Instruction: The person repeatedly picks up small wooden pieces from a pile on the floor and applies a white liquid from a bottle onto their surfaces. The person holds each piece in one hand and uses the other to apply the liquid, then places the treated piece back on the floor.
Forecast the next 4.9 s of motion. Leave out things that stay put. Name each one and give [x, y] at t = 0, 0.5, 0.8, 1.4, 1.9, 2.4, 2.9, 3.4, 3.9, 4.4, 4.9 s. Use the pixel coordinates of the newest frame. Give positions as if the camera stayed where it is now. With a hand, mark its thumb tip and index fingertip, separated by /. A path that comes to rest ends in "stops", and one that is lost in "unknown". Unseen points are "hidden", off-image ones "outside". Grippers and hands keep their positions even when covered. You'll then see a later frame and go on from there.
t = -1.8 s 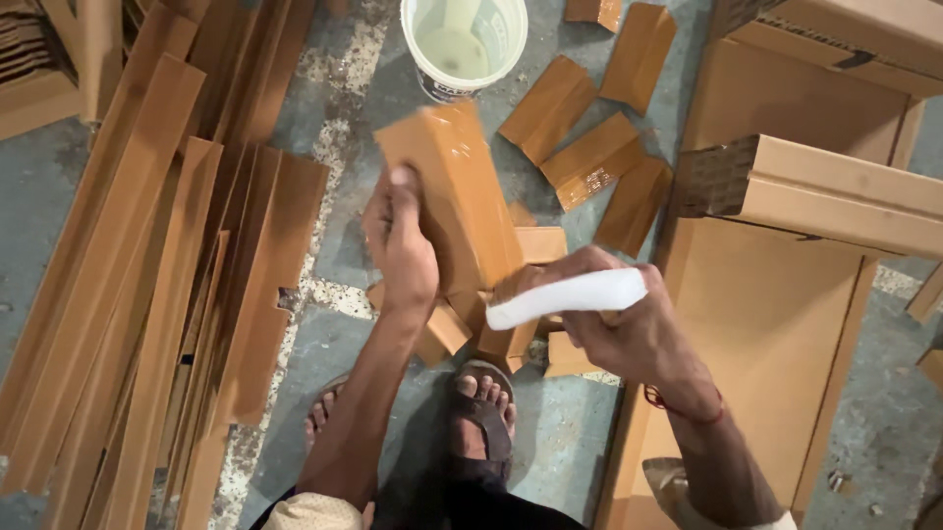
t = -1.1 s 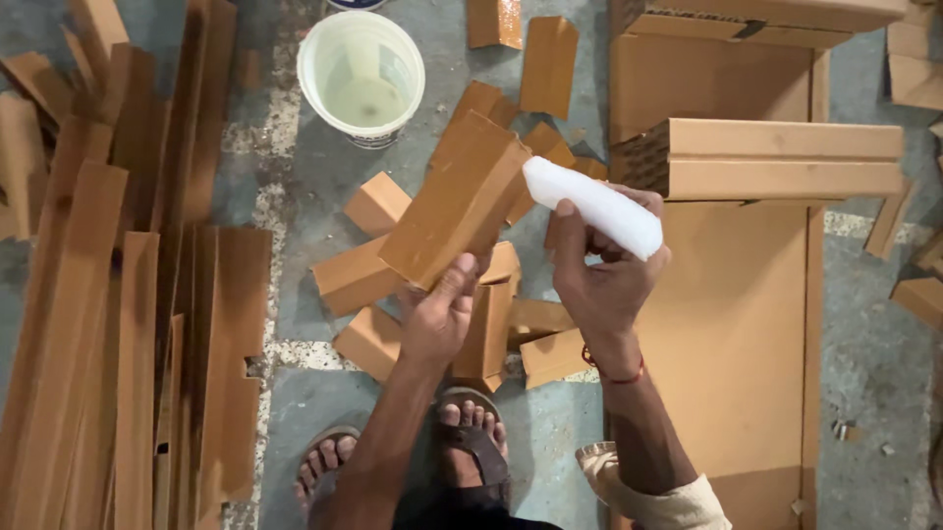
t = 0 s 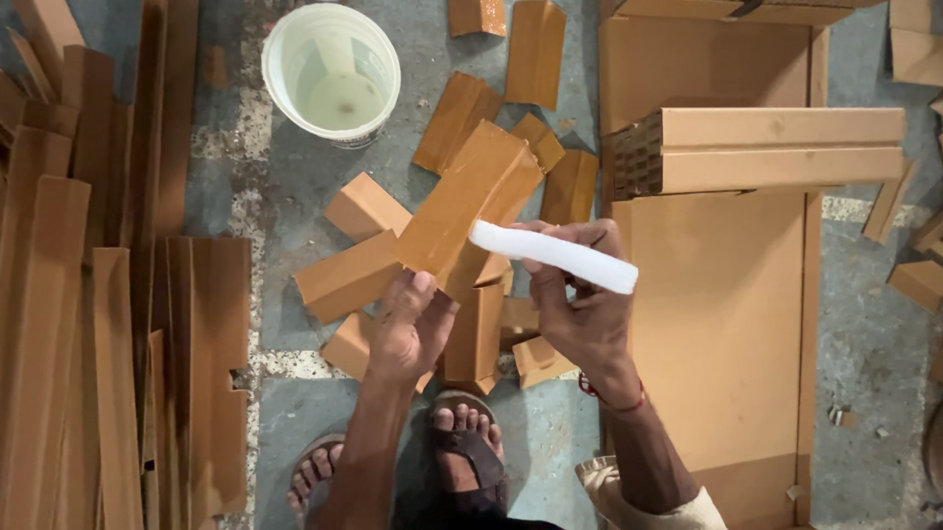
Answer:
white foam applicator strip: [554, 253] [635, 201] [615, 203] [619, 197] [631, 209] [659, 209] [632, 232] [606, 238] [590, 246] [653, 285] [554, 306]
short brown angled piece: [467, 209] [471, 210] [472, 230] [493, 241] [494, 239] [494, 236] [495, 235] [487, 228] stops
left hand: [421, 275]/[438, 252] [428, 292]/[442, 267] [441, 314]/[442, 335] [444, 313]/[464, 307] [445, 315]/[463, 311] [442, 309]/[460, 302] [436, 304]/[454, 297] [439, 304]/[458, 293] [438, 305]/[456, 284] [435, 302]/[452, 284] [439, 303]/[460, 282]
right hand: [527, 257]/[549, 248] [604, 205]/[611, 200] [581, 212]/[592, 188] [604, 198]/[636, 186] [596, 214]/[613, 187] [620, 220]/[632, 195] [620, 224]/[621, 207] [580, 246]/[585, 223] [583, 263]/[587, 234] [608, 283]/[617, 250] [552, 303]/[546, 284]

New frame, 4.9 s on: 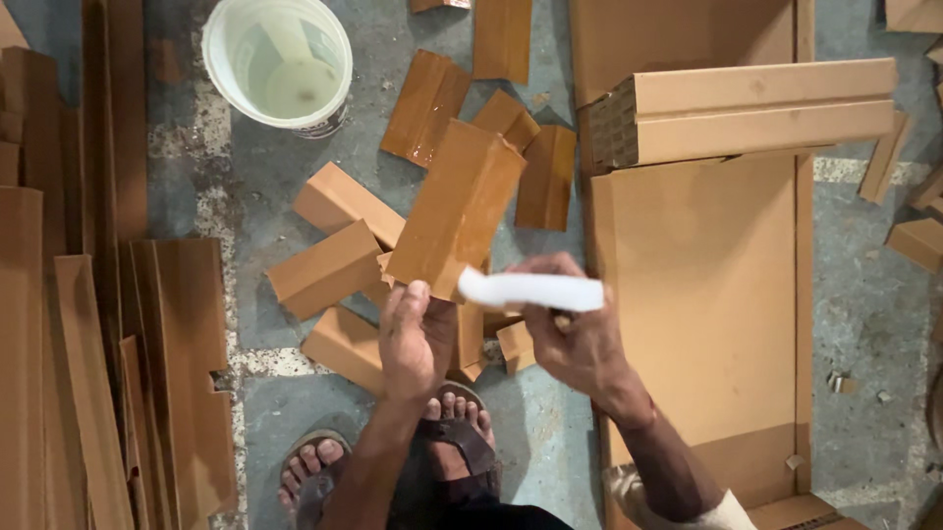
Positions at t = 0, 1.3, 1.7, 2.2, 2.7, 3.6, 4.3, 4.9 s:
white foam applicator strip: [532, 290] [611, 188] [488, 246] [618, 178] [520, 241] [593, 171] [530, 192] [517, 251]
short brown angled piece: [457, 211] [472, 209] [478, 198] [479, 202] [469, 200] [460, 201] [437, 201] [439, 194]
left hand: [417, 292]/[437, 269] [453, 302]/[464, 307] [468, 305]/[467, 312] [465, 296]/[470, 288] [462, 292]/[464, 262] [424, 292]/[442, 272] [424, 283]/[440, 274] [386, 276]/[410, 245]
right hand: [531, 287]/[523, 268] [562, 209]/[567, 186] [499, 252]/[487, 241] [581, 181]/[593, 160] [516, 265]/[508, 243] [556, 193]/[554, 184] [501, 198]/[505, 187] [492, 260]/[502, 241]

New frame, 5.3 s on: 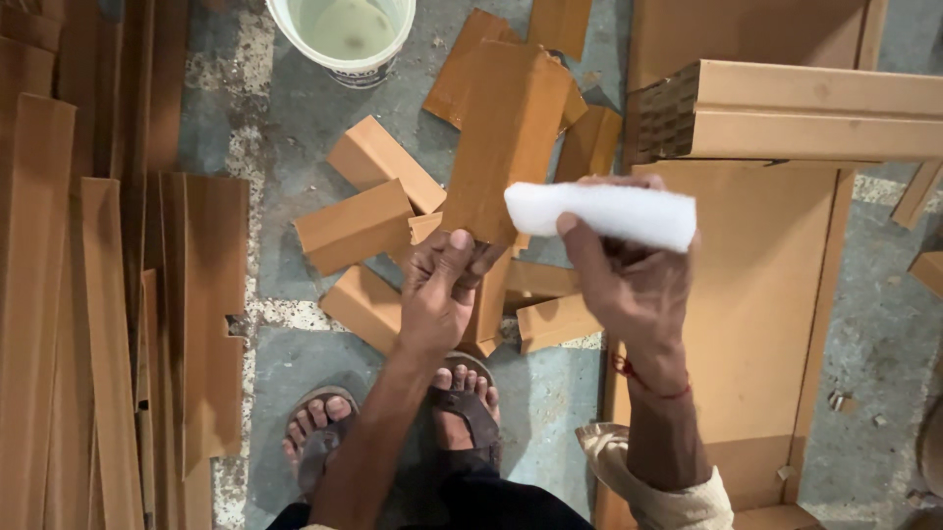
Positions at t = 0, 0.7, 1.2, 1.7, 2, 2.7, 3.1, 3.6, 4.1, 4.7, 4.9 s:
white foam applicator strip: [601, 212] [556, 232] [566, 234] [575, 234] [617, 190] [590, 206] [660, 199] [636, 197] [568, 226] [600, 256] [611, 263]
short brown angled piece: [504, 143] [491, 141] [496, 149] [486, 140] [478, 144] [469, 134] [474, 134] [489, 137] [482, 137] [459, 146] [460, 126]
left hand: [454, 243]/[477, 247] [453, 234]/[469, 251] [444, 229]/[444, 257] [437, 226]/[438, 252] [430, 228]/[440, 237] [421, 235]/[427, 247] [424, 234]/[431, 231] [439, 232]/[453, 245] [441, 234]/[460, 244] [428, 222]/[437, 234] [435, 190]/[435, 215]
right hand: [567, 221]/[587, 196] [548, 231]/[542, 205] [553, 228]/[548, 210] [539, 243]/[556, 218] [574, 203]/[598, 181] [552, 215]/[576, 190] [605, 215]/[622, 185] [585, 216]/[603, 182] [545, 233]/[549, 202] [573, 266]/[577, 235] [590, 268]/[598, 241]

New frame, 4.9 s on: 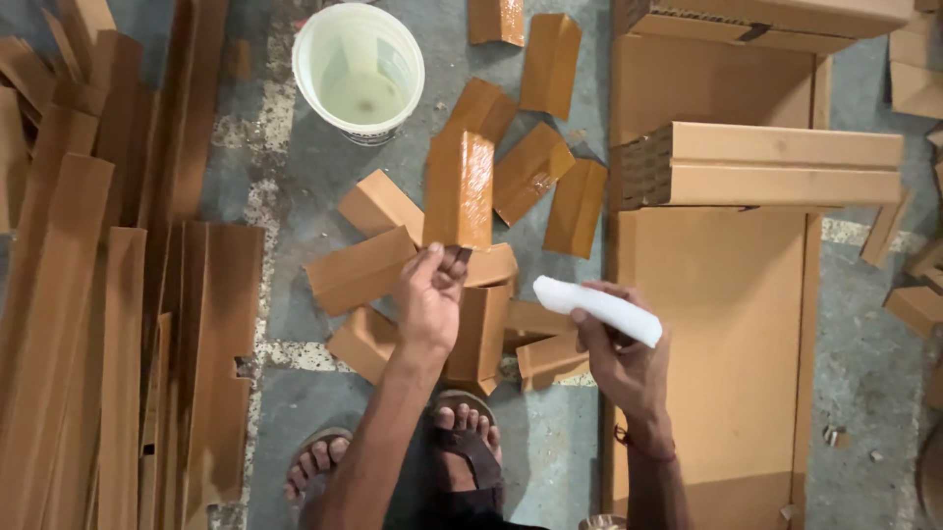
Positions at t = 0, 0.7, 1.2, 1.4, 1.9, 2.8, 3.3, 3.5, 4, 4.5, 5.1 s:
white foam applicator strip: [598, 308] [582, 297] [583, 309] [590, 312] [585, 313] [582, 311] [574, 296] [538, 216] [337, 44] [355, 78] [415, 64]
short brown angled piece: [458, 188] [447, 44] [425, 75] stops
short brown angled piece: [383, 208] [383, 208] [383, 208] [383, 208] [383, 208] [403, 205] [332, 210] [282, 236] [264, 231] [233, 197] [196, 217]
left hand: [436, 244]/[435, 267] [462, 128]/[471, 98] [428, 189]/[418, 161] [388, 218]/[378, 187] [375, 205]/[339, 169] [372, 193]/[359, 179] [343, 203]/[335, 198] [280, 212]/[284, 212] [299, 226]/[334, 216] [301, 224]/[329, 208] [296, 220]/[328, 199]
right hand: [579, 313]/[585, 288] [565, 309]/[569, 286] [566, 316]/[570, 293] [571, 317]/[576, 296] [568, 320]/[574, 297] [565, 316]/[569, 296] [552, 301]/[559, 279] [508, 223]/[519, 200] [346, 52]/[336, 27] [366, 81]/[365, 59] [428, 52]/[428, 67]

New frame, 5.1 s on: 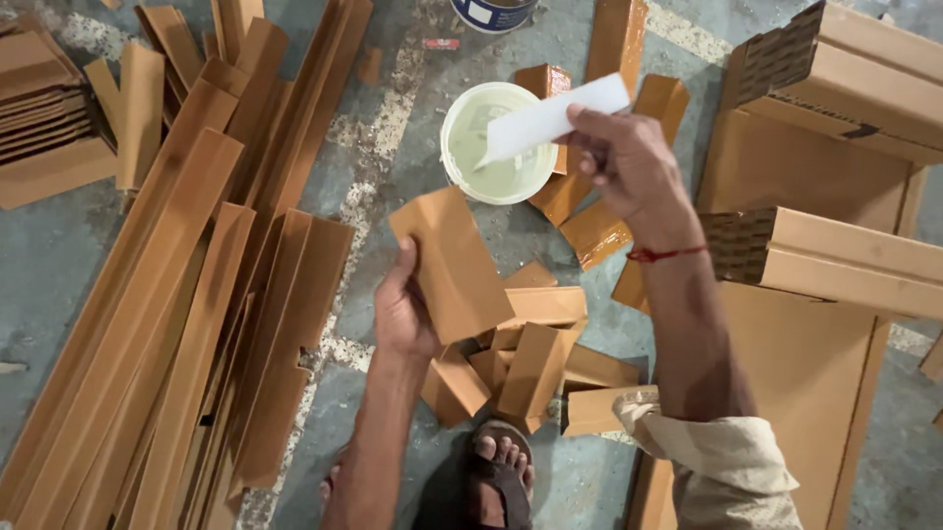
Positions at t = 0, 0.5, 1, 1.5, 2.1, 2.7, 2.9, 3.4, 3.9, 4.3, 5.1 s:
white foam applicator strip: [557, 118] [587, 202] [616, 332] [741, 324] [646, 383] [697, 291] [651, 352] [676, 291] [699, 380] [608, 405] [708, 328]
short brown angled piece: [452, 265] [491, 332] [618, 415] [683, 448] [690, 436] [731, 482] [710, 470] [719, 480] outside outside [800, 357]
left hand: [403, 241]/[435, 225] [421, 234]/[453, 235] [484, 273]/[514, 275] [509, 296]/[535, 294] [510, 297]/[525, 310] [503, 292]/[525, 295] [490, 292]/[516, 297] [489, 288]/[514, 289] [462, 273]/[492, 267] [444, 269]/[467, 274] [490, 323]/[501, 283]
right hand: [576, 110]/[566, 122] [610, 184]/[606, 211] [593, 320]/[611, 281] [684, 312]/[706, 281] [624, 373]/[614, 360] [675, 302]/[666, 277] [636, 354]/[617, 340] [653, 297]/[631, 278] [660, 377]/[635, 354] [608, 402]/[600, 392] [681, 317]/[702, 297]

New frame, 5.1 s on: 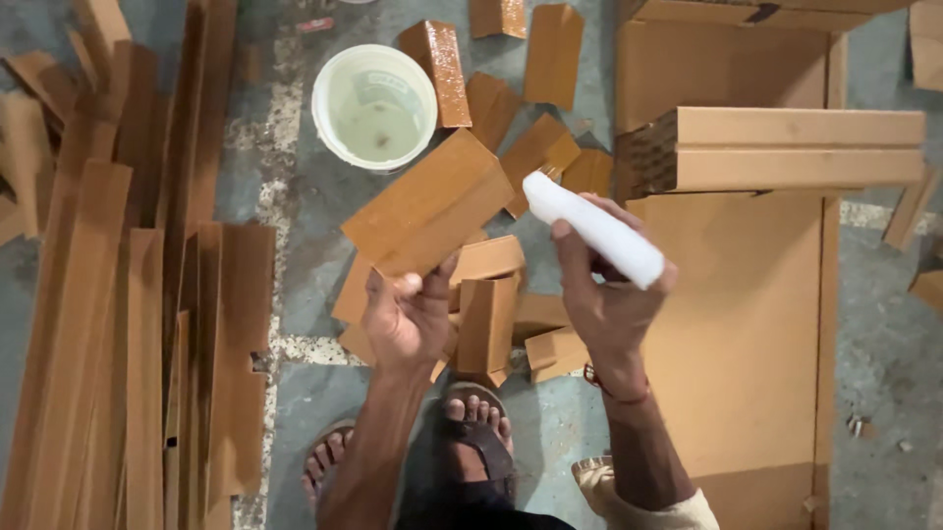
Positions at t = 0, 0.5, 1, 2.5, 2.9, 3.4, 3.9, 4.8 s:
white foam applicator strip: [594, 228] [557, 243] [567, 252] [630, 263] [614, 221] [640, 226] [648, 223] [568, 283]
short brown angled piece: [429, 209] [454, 217] [448, 215] [464, 237] [484, 230] [492, 218] stops
left hand: [408, 277]/[409, 236] [445, 305]/[431, 254] [426, 299]/[425, 252] [377, 249]/[409, 229] [423, 273]/[438, 242] [437, 287]/[448, 257] [431, 279]/[442, 249] [431, 276]/[445, 246]
right hand: [565, 224]/[582, 199] [542, 255]/[556, 216] [543, 255]/[556, 229] [609, 268]/[619, 244] [594, 224]/[603, 205] [606, 231]/[614, 208] [619, 228]/[628, 207] [562, 281]/[556, 259]

